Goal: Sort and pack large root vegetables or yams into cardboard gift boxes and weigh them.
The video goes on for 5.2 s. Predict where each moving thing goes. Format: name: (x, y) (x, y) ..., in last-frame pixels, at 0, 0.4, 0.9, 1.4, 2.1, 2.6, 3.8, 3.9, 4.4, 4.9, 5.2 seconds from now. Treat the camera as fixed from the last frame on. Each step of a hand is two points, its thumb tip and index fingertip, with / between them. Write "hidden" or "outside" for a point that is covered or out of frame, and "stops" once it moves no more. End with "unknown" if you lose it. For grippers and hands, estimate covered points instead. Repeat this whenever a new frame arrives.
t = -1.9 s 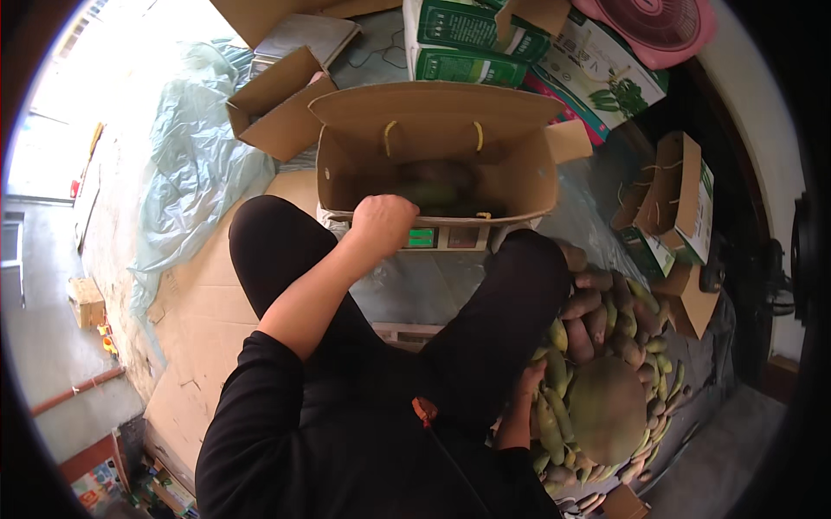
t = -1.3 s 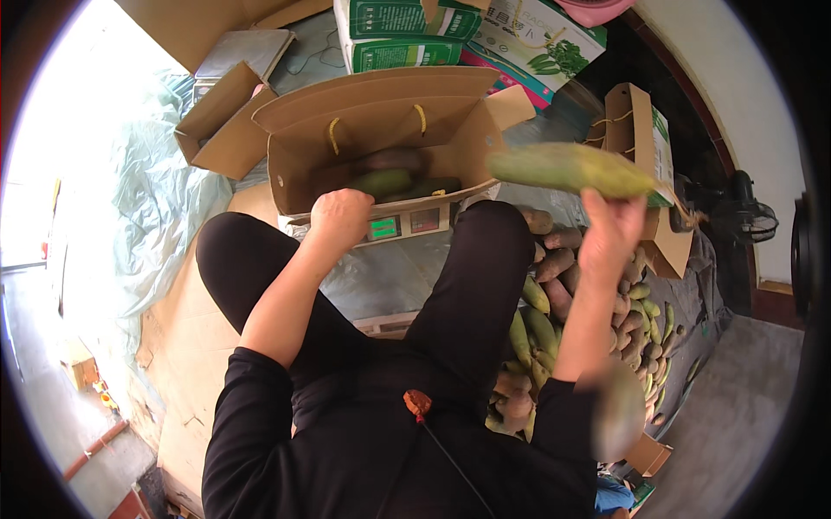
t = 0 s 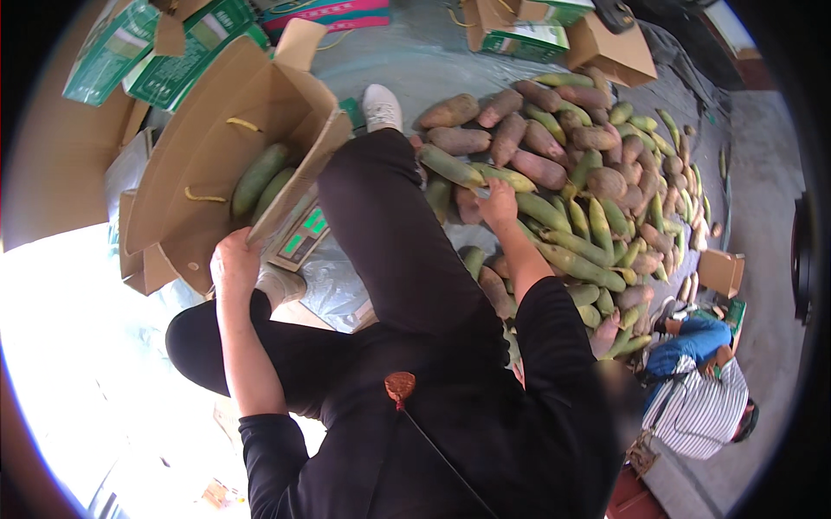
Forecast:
green radish with yellow end: (449, 166) (445, 159) (460, 158) (403, 66) (304, 150) stops
long green radish: (439, 197) (439, 197) (439, 197) (439, 197) (439, 197) (439, 197) (467, 172) (474, 157) (269, 74) (254, 224) (254, 224)
left hand: (259, 244)/(253, 233) (263, 246)/(264, 236) (267, 243)/(267, 233) (265, 240)/(268, 232) (267, 239)/(259, 227) (257, 242)/(253, 234) (265, 243)/(256, 228) (252, 241)/(241, 229) (170, 241)/(141, 229) (155, 252)/(144, 233) (163, 239)/(166, 216)
right hand: (479, 202)/(488, 183) (462, 190)/(469, 164) (461, 182)/(466, 175) (420, 70)/(404, 75) (445, 107)/(446, 107) (447, 261)/(454, 261) (464, 186)/(470, 176) (477, 161)/(481, 152) (315, 107)/(287, 49) (272, 146)/(252, 107) (465, 171)/(468, 163)

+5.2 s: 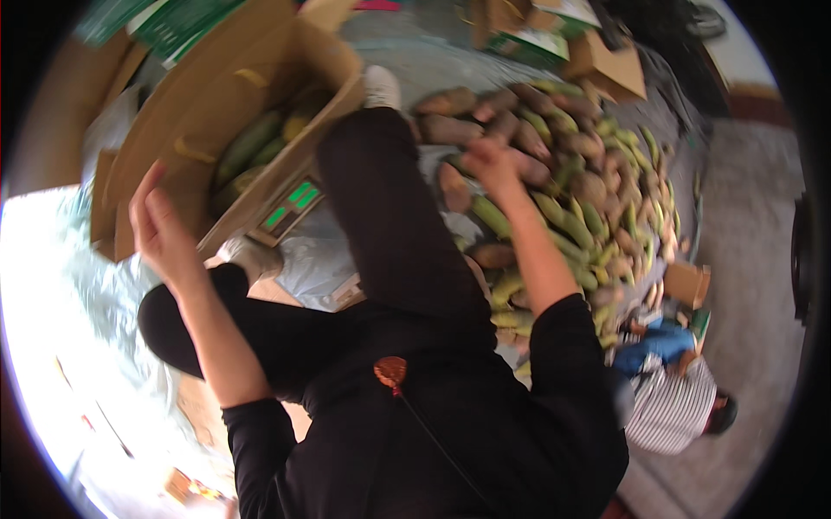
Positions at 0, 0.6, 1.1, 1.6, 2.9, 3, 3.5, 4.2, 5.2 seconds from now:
light green radish: hidden (568, 269) (552, 262) (545, 129) (311, 78) stops
left hand: (151, 190)/(156, 166) (161, 181)/(168, 162) (178, 181)/(181, 165) (195, 174)/(193, 162) (222, 183)/(214, 167) (220, 183)/(213, 167) (218, 185)/(209, 170) (209, 180)/(198, 165) (106, 234)/(104, 210)
right hand: (462, 158)/(465, 150) (531, 248)/(546, 244) (529, 261)/(547, 256) (579, 144)/(602, 126) (443, 213)/(446, 203) (435, 226)/(438, 214) (458, 196)/(474, 184) (460, 203)/(468, 198) (234, 110)/(218, 68)

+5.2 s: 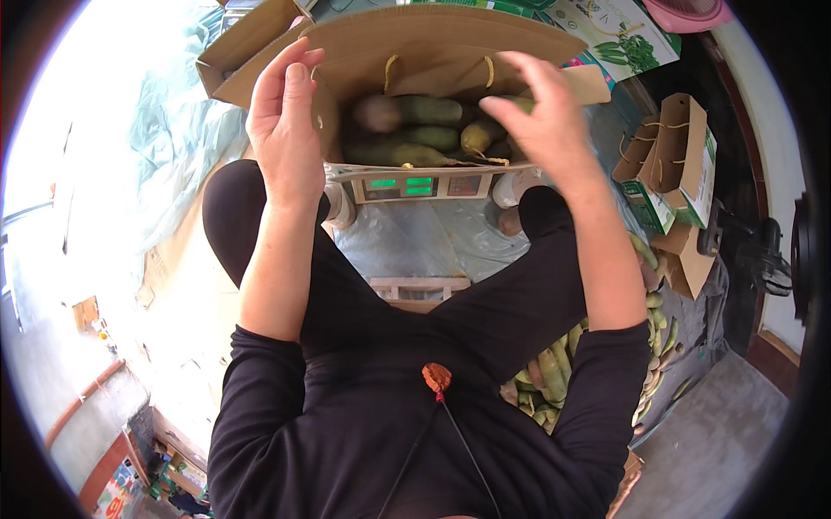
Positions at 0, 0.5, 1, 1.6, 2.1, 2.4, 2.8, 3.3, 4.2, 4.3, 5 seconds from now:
cardboard gift box with yellow handles: (428, 104) (428, 104) (437, 103) (438, 105) (442, 100) (442, 85) (352, 32) (187, 205) (202, 360) stops
left hand: (291, 67)/(304, 44) (306, 68)/(318, 47) (256, 59)/(255, 50) (336, 120)/(325, 113) (341, 112)/(332, 110) (339, 85)/(328, 92) (242, 59)/(246, 64) (163, 257)/(168, 255) (152, 342)/(141, 343) (143, 308)/(129, 301) (267, 72)/(292, 41)
right hand: (493, 99)/(510, 57) (600, 107)/(597, 106) (556, 108)/(553, 108) (551, 111)/(550, 107) (554, 104)/(555, 94) (564, 104)/(567, 94) (554, 47)/(553, 29) (244, 117)/(259, 95) (221, 221)/(228, 215) (227, 207)/(233, 204) (297, 58)/(289, 57)

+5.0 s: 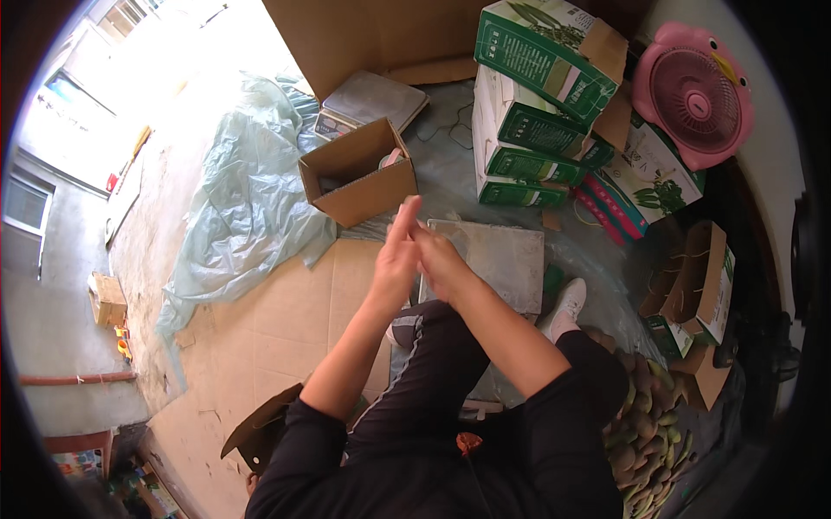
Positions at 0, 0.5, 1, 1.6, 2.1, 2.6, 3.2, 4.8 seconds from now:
drink bottle with mint and pink lid: (391, 160) (392, 160) (370, 150) (476, 227) (503, 295) (533, 311) (562, 387) (579, 444)
left hand: (393, 235)/(407, 201) (388, 153)/(375, 140) (368, 134)/(360, 129) (454, 155)/(461, 132) (519, 244)/(530, 216) (575, 334)/(580, 265) (649, 396)/(641, 287) (608, 458)/(653, 394)
right hand: (410, 219)/(397, 208) (506, 292)/(495, 288) (499, 297)/(493, 288) (490, 309)/(522, 227) (514, 364)/(528, 278) (513, 357)/(537, 273) (530, 393)/(537, 295) (559, 418)/(550, 346)

